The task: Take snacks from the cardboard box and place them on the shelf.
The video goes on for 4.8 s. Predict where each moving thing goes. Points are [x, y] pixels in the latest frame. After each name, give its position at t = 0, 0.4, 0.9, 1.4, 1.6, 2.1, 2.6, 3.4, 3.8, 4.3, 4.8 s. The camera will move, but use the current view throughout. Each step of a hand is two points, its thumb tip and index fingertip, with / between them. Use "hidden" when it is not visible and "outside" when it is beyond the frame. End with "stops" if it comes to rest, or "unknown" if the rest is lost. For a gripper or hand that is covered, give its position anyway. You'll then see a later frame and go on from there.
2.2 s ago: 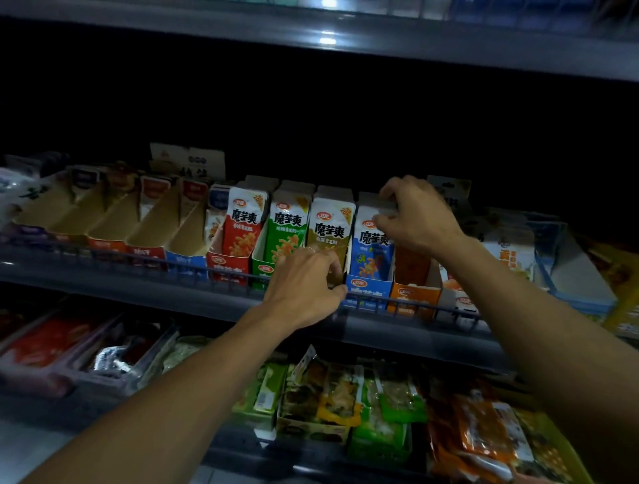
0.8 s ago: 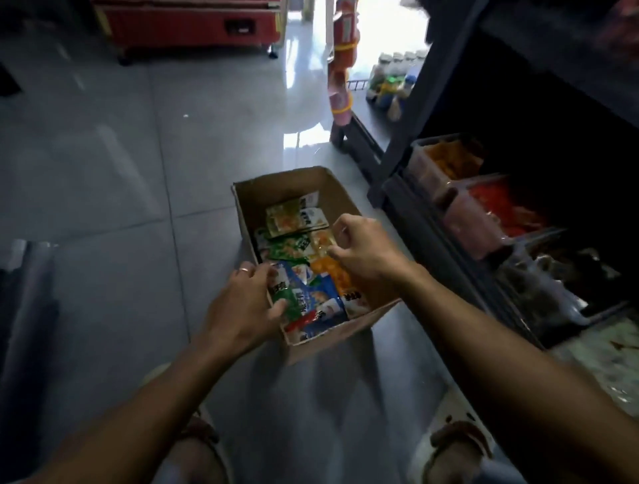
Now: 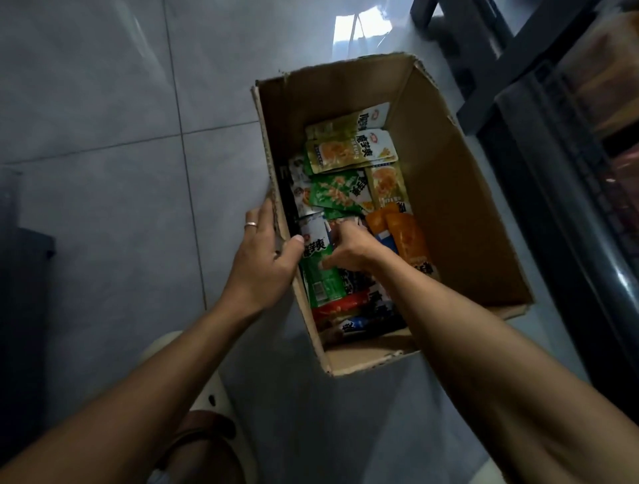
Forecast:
blue snack packets: [351, 278] [351, 278] [306, 265] [349, 239] [388, 239] [592, 346] hidden hidden hidden hidden hidden
pair of green snack packets: [321, 261] [315, 220] [305, 200] [348, 147] [372, 123] [417, 194] [609, 427] outside hidden hidden hidden
left hand: [301, 232]/[286, 187] [302, 234]/[288, 182] [292, 230]/[285, 185] [304, 241]/[290, 191] [338, 183]/[275, 123] [442, 163]/[467, 181] outside outside unknown
right hand: [318, 264]/[333, 247] [315, 211]/[318, 212] [299, 234]/[314, 210] [358, 202]/[357, 178] [395, 189]/[380, 169] [529, 214]/[507, 197] outside unknown

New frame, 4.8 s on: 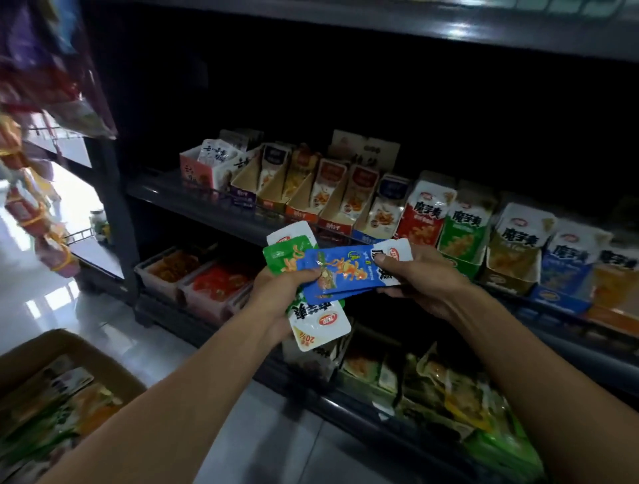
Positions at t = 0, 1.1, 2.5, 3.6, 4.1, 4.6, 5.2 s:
blue snack packets: [353, 269] outside [592, 257] stops
pair of green snack packets: [305, 291] [502, 305] [465, 315] [347, 253] [365, 256] [438, 241] [474, 225]
left hand: [321, 274]/[317, 264] [527, 293]/[512, 280] [474, 286]/[477, 292] [289, 263]/[292, 254] [332, 248]/[339, 250] [399, 259]/[392, 262] [460, 265]/[450, 247]
right hand: [372, 256]/[371, 256] outside [491, 289]/[482, 257] [405, 252]/[404, 254] [387, 250]/[390, 253] [449, 235]/[454, 234] [473, 213]/[488, 174]

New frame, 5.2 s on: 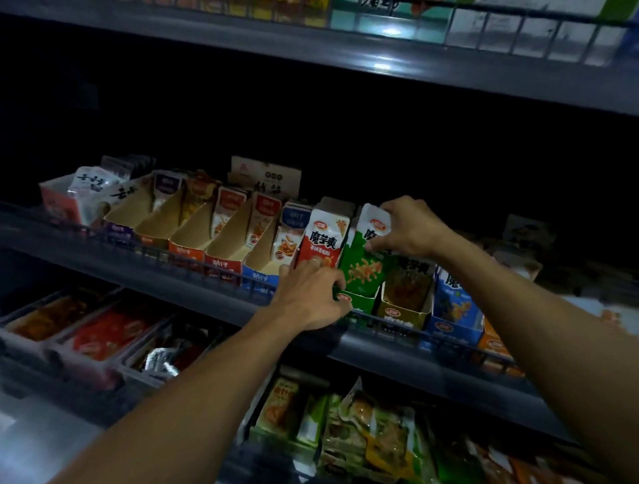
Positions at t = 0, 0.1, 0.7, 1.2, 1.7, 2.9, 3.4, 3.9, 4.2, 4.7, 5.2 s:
left hand: [352, 301]/[344, 280] [352, 298]/[343, 282] [352, 297]/[342, 283] [303, 298]/[290, 293] outside outside outside outside outside outside outside
right hand: [364, 242]/[378, 200] [360, 255]/[369, 218] [361, 257]/[370, 227] [296, 233]/[305, 212] outside/[13, 314] outside outside outside outside outside outside

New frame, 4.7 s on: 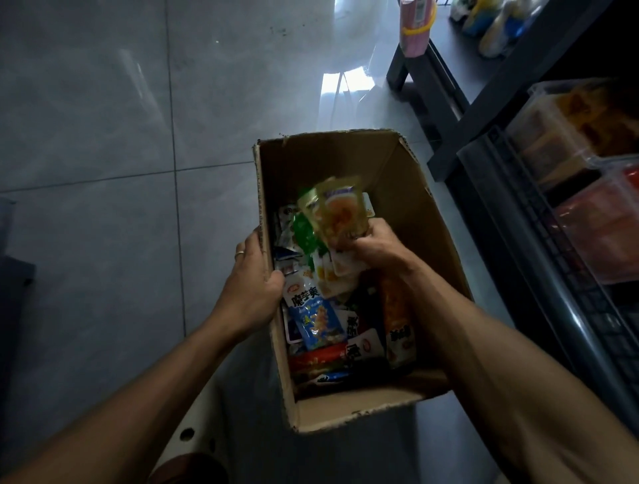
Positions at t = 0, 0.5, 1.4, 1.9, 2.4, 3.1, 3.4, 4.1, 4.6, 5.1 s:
pair of gold snack packets: [339, 222] [421, 221] hidden hidden hidden hidden hidden hidden hidden hidden
bunch of three green snack packets: [312, 239] [349, 244] hidden hidden hidden hidden hidden hidden hidden hidden
left hand: [279, 265]/[269, 224] [379, 235]/[303, 199] unknown
right hand: [330, 244]/[334, 238] [389, 237]/[376, 233] outside unknown

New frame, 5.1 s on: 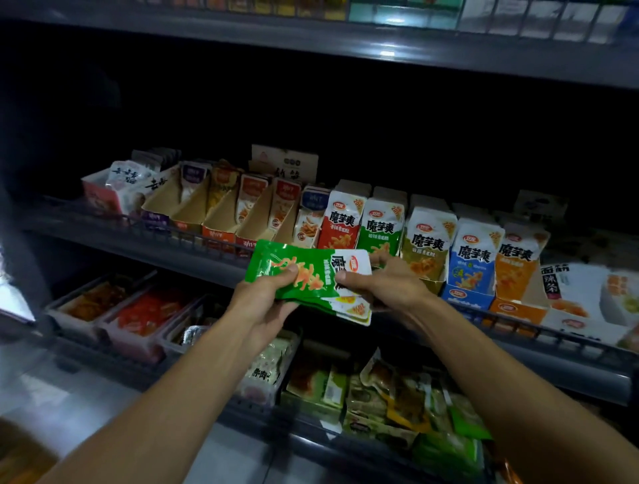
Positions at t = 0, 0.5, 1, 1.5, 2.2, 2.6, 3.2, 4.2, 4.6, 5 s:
bunch of three green snack packets: [312, 278] [315, 278] [345, 261] [416, 223] [386, 230] [383, 232] [377, 238] [386, 238] [386, 238] hidden
left hand: [302, 273]/[300, 268] [305, 285]/[304, 274] [337, 268]/[328, 253] [361, 264]/[363, 248] [368, 271]/[361, 254] [367, 270]/[362, 254] [367, 272]/[362, 254] [247, 300]/[236, 293] [49, 426]/[35, 424] outside
right hand: [332, 280]/[348, 268] [324, 266]/[326, 239] [354, 260]/[362, 251] [426, 219]/[438, 191] [393, 212]/[407, 190] [381, 224]/[396, 196] [380, 233]/[379, 192] [248, 258]/[259, 233] [79, 344]/[85, 323] outside

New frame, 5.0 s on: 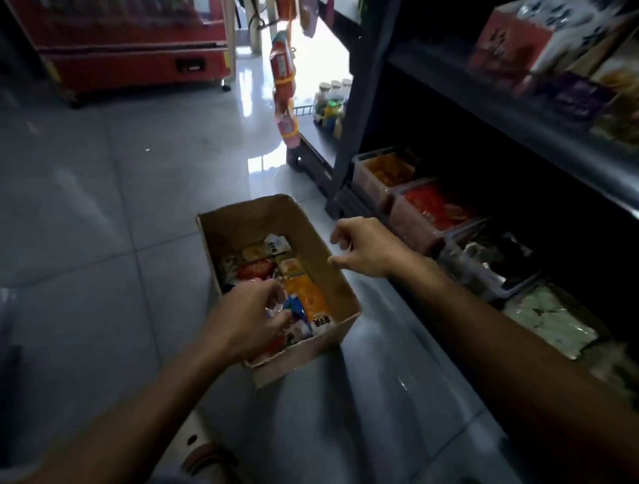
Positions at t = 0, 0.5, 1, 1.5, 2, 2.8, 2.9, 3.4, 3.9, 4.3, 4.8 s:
single gold snack packet: [264, 250] [264, 250] [248, 274] [250, 297] [266, 327] [271, 254] [277, 253] [325, 257] [491, 261] outside outside
red snack packets: [256, 270] [256, 270] [245, 295] [250, 281] [254, 295] [263, 250] [265, 250] [302, 251] [428, 260] [619, 272] outside
left hand: [293, 306]/[287, 300] [239, 280]/[208, 247] [227, 284]/[205, 250] [229, 283]/[207, 248] [230, 283]/[207, 248] [242, 269]/[207, 249] [256, 257]/[220, 238] [320, 248]/[330, 252] [460, 265]/[452, 256] outside outside
right hand: [326, 259]/[330, 243] [258, 267]/[265, 249] [245, 291]/[247, 282] [257, 298]/[255, 272] [267, 315]/[262, 288] [281, 255]/[280, 256] [286, 253]/[283, 258] [338, 259]/[345, 263] [527, 241]/[529, 236] outside outside

